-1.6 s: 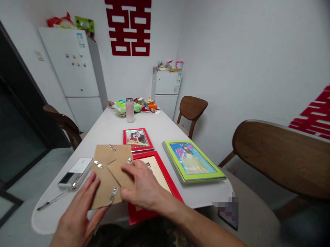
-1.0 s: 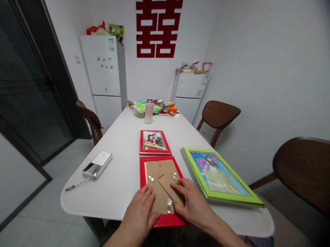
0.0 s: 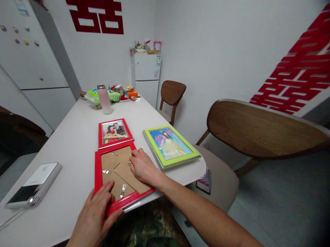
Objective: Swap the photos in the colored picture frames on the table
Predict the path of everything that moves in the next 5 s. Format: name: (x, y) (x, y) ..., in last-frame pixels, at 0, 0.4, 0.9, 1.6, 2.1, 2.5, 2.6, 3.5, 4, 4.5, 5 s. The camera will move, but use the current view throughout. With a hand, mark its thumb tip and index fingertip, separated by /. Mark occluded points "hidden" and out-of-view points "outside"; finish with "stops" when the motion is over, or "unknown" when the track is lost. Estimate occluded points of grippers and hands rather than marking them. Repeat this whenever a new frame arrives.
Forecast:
red picture frame with purple wedding photo: (122, 174) (120, 174) (118, 174) (118, 176) (118, 176) (119, 176) (118, 176) (131, 158) (171, 139) (171, 141) (170, 144)
brown backing board with metal clips: (122, 173) (120, 174) (118, 173) (114, 176) (115, 175) (117, 176) (117, 176) hidden hidden hidden hidden
left hand: (120, 209)/(114, 204) (117, 209)/(113, 201) (116, 210)/(111, 205) (114, 219)/(109, 208) (115, 220)/(109, 207) (113, 219)/(108, 208) (112, 219)/(109, 208) (128, 190)/(109, 164) (166, 161)/(157, 145) (155, 163)/(149, 148) (117, 158)/(113, 148)
right hand: (131, 164)/(132, 165) (130, 172)/(130, 169) (121, 199)/(116, 198) (111, 184)/(105, 182) (101, 177)/(101, 181) (113, 153)/(115, 155) (113, 153)/(115, 154) (138, 159)/(130, 160) (179, 130)/(175, 130) unknown

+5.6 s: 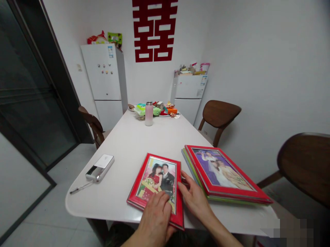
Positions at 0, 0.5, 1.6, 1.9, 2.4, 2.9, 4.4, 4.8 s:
red picture frame for red-dress couple photo: (158, 185) (147, 170) (160, 184) (160, 183) (161, 184) (161, 184) (163, 180) (165, 178)
brown backing board with metal clips: hidden (152, 174) (159, 182) (159, 181) (161, 183) (160, 181) (143, 171) (123, 179)
photo of couple in red dress and dark suit: (159, 183) hidden hidden hidden hidden hidden hidden (164, 178)
left hand: (174, 229)/(175, 207) (143, 183)/(133, 164) (146, 213)/(144, 191) (154, 219)/(152, 199) (151, 220)/(151, 199) (150, 221)/(151, 200) (132, 174)/(130, 163) (114, 181)/(113, 171)
right hand: (179, 180)/(179, 169) (160, 179)/(158, 166) (164, 202)/(156, 187) (158, 197)/(155, 197) (174, 176)/(170, 178) (146, 174)/(147, 176) (159, 178)/(157, 168) (180, 179)/(178, 169)

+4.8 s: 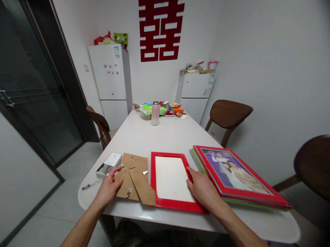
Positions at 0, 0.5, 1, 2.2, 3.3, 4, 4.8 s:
brown backing board with metal clips: (133, 177) (135, 180) (132, 180) (132, 180) (132, 180) (135, 181) (162, 175)
photo of couple in red dress and dark suit: (172, 178) (175, 176) (153, 168) (153, 163) (174, 179) (171, 178) (179, 167)
left hand: (124, 179)/(123, 169) (141, 181)/(140, 169) (148, 173)/(147, 158) (152, 184)/(156, 165) (163, 200)/(161, 182) (131, 205)/(128, 181) (154, 198)/(155, 178)
right hand: (190, 179)/(188, 170) (191, 172)/(194, 158) (193, 174)/(191, 160) (160, 160)/(154, 157) (184, 169)/(178, 165) (161, 180)/(160, 169) (178, 192)/(171, 176)

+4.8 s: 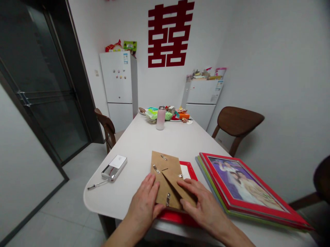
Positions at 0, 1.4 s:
brown backing board with metal clips: (167, 180) (175, 183)
left hand: (159, 204)/(160, 183) (176, 220)/(170, 197)

